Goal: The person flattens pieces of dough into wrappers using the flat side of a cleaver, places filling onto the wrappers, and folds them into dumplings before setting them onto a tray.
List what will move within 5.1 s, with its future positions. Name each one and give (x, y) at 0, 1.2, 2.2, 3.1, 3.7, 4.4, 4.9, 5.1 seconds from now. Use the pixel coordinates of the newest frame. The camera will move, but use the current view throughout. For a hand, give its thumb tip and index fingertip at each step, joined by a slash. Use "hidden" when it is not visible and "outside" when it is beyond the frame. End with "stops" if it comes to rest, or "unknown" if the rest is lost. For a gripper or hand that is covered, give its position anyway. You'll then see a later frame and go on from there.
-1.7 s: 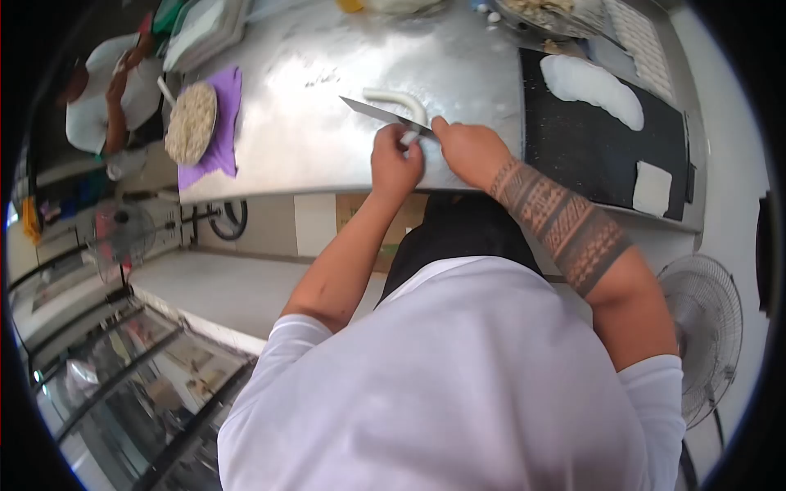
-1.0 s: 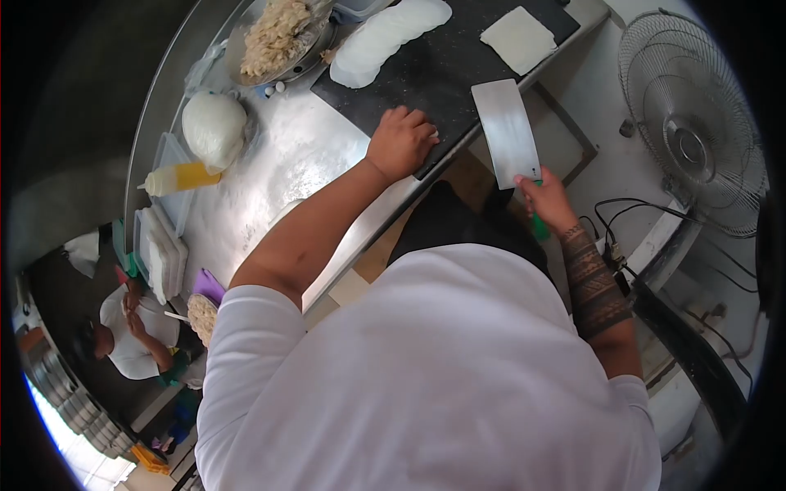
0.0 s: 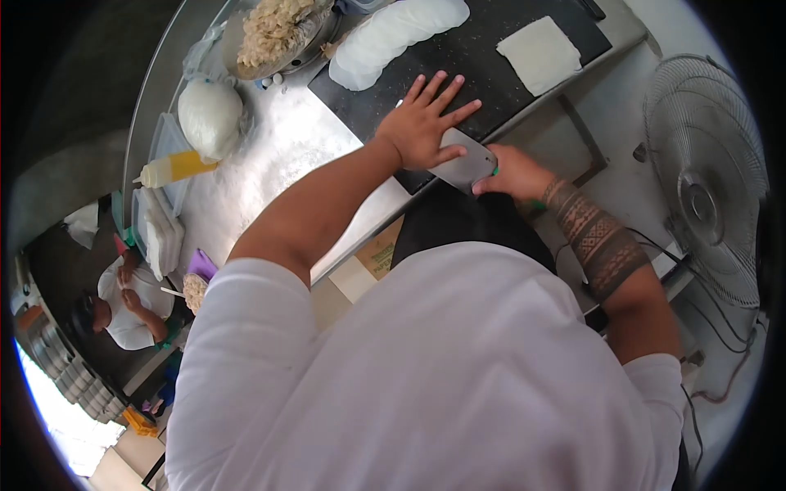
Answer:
cleaver with green handle: (452, 152) (467, 114) (482, 125) (485, 92) (498, 104) (471, 166) (463, 143) (379, 157)
small white dough piece: hidden (432, 133) (432, 133) (432, 133) (422, 133) outside hidden hidden
left hand: (464, 151)/(479, 104) (475, 102)/(497, 59) (492, 124)/(517, 80) (482, 62)/(474, 15) (417, 116)/(412, 102) outside (360, 133)/(345, 118) (309, 210)/(288, 218)
right hand: (480, 190)/(482, 164) (483, 152)/(502, 126) (492, 166)/(506, 143) (504, 120)/(521, 102) (521, 153)/(538, 133) (497, 217)/(516, 199) (496, 193)/(503, 173) (427, 190)/(431, 174)

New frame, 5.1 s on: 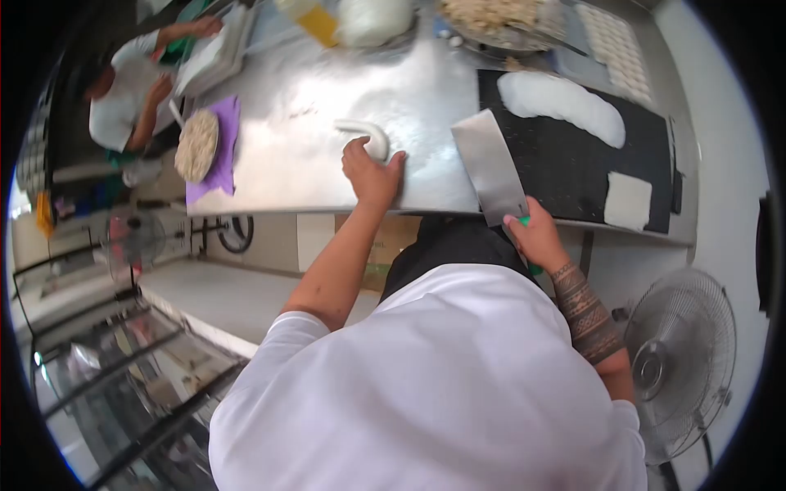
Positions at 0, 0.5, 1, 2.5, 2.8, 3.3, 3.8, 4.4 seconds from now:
cleaver with green handle: (490, 167) (332, 151) (394, 138) (559, 205) (530, 219) (562, 190) (568, 196) (582, 191)
white dough rope: (371, 130) (355, 133) (356, 132) hidden hidden hidden hidden hidden
small white dough piece: hidden (367, 162) (366, 164) (541, 188) stops
left hand: (393, 151)/(372, 141) (374, 168)/(362, 161) (372, 167)/(367, 156) (579, 174)/(598, 132) (541, 233)/(576, 215) (573, 194)/(608, 188) (577, 203)/(615, 187) (590, 195)/(628, 181)
right hand: (505, 220)/(511, 211) (387, 160)/(386, 153) (436, 181)/(444, 167) (545, 246)/(559, 234) (521, 264)/(534, 251) (549, 223)/(567, 220) (557, 229)/(580, 219) (569, 220)/(591, 216)

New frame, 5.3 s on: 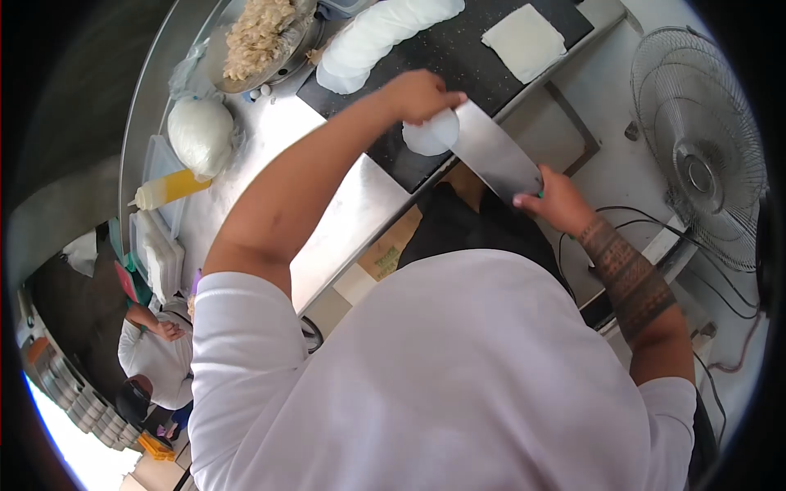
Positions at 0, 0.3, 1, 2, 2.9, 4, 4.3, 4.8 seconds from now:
cleaver with green handle: (494, 152) (489, 84) (475, 157) (275, 254) (479, 135) (466, 131) (457, 171) (450, 116)
small white dough piece: (430, 130) (425, 129) outside hidden hidden hidden hidden hidden
small white dough piece: hidden hidden hidden (299, 245) (414, 151) (421, 142) stops
left hand: (457, 109)/(443, 111) (425, 107)/(416, 98) outside (307, 240)/(296, 246) (416, 158)/(414, 144) (445, 92)/(413, 38) (470, 166)/(484, 119) (455, 95)/(473, 55)
right hand: (518, 199)/(533, 178) (511, 132)/(527, 114) (507, 207)/(518, 185) (310, 226)/(306, 223) (497, 180)/(499, 186) (494, 173)/(497, 162) (484, 204)/(486, 182) (474, 147)/(481, 128)

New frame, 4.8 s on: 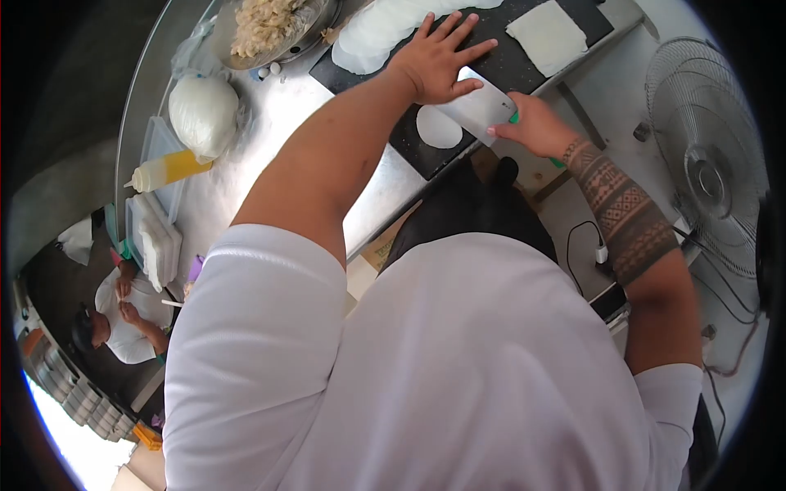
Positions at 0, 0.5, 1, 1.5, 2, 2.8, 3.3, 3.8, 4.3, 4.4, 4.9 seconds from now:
cleaver with green handle: (472, 102) (483, 103) (505, 117) (494, 122) (471, 146) (528, 116) (464, 140) (501, 153) (403, 139) (360, 158) (275, 241)
white dough rope: (280, 213) (280, 213) (280, 213) (280, 213) (280, 213) (280, 213) (280, 213) (280, 213) (280, 213) (285, 215) (296, 202)
small white dough piece: (438, 126) (438, 126) (438, 126) (438, 126) (440, 127) (443, 127) (464, 97) outside hidden hidden hidden
left hand: (478, 81)/(498, 43) (491, 93)/(509, 44) (515, 111)/(542, 70) (505, 114)/(530, 72) (487, 131)/(516, 89) (451, 97)/(442, 88) (450, 77)/(449, 63) outside (308, 196)/(284, 206) (303, 208)/(283, 227) (315, 224)/(301, 229)
right hand: (494, 136)/(501, 117) (500, 135)/(513, 108) (514, 149)/(529, 129) (503, 155)/(515, 137) (482, 187)/(494, 164) (554, 165)/(561, 148) (497, 180)/(508, 162) (531, 201)/(538, 189) (454, 173)/(455, 152) (414, 174)/(411, 153) (316, 216)/(311, 213)

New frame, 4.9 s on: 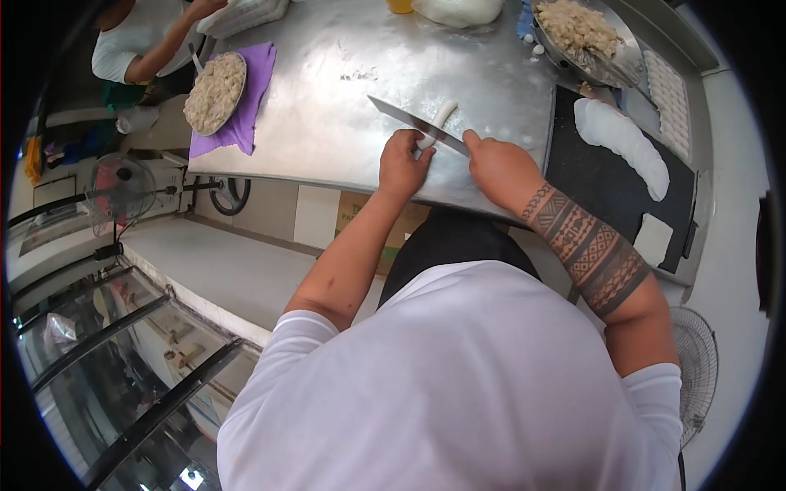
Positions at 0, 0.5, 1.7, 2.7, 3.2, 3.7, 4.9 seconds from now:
cleaver with green handle: (418, 124) (458, 116) (643, 252) (594, 231) (593, 236) (588, 250) (595, 250)
small white dough piece: (424, 142) (413, 132) hidden (564, 213) stops
left hand: (433, 151)/(419, 139) (420, 135)/(409, 122) (597, 270)/(628, 246) (608, 231)/(637, 221) (601, 241)/(635, 237) (593, 259)/(629, 259) (608, 250)/(636, 252)
right hand: (480, 157)/(476, 149) (496, 177)/(501, 169) (627, 272)/(618, 276) (587, 256)/(597, 248) (581, 260)/(593, 252) (568, 276)/(581, 271) (579, 272)/(586, 266)

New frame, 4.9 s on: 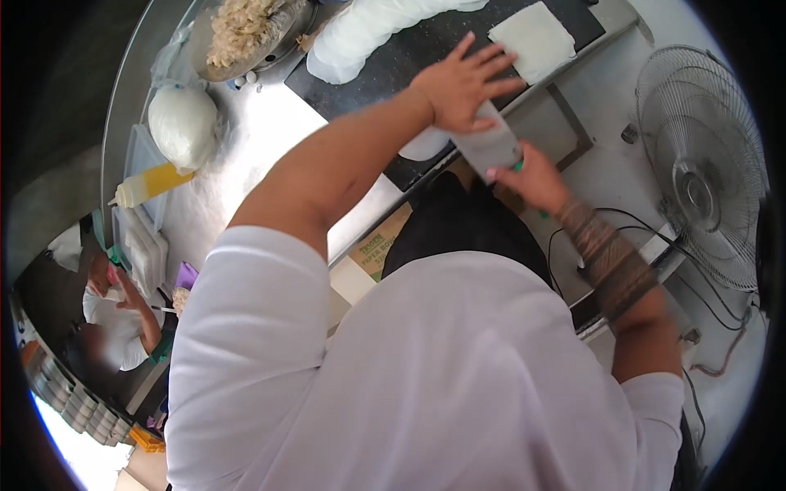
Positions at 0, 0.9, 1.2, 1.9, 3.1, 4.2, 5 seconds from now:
cleaver with green handle: (483, 135) (437, 118) (461, 157) (447, 124) (321, 151) (532, 74) (453, 152)
small white dough piece: (424, 141) (410, 133) (473, 39) hidden hidden hidden hidden
left hand: (493, 120)/(522, 82) (416, 109)/(410, 93) (463, 12)/outside (337, 146)/(324, 134) (296, 209)/(284, 201) (493, 159)/(499, 97) (468, 142)/(480, 94)
right hand: (491, 173)/(503, 148) (453, 163)/(467, 148) (487, 202)/(495, 184) (487, 176)/(488, 159) (371, 181)/(375, 157) (541, 115)/(539, 121) (479, 187)/(485, 158)

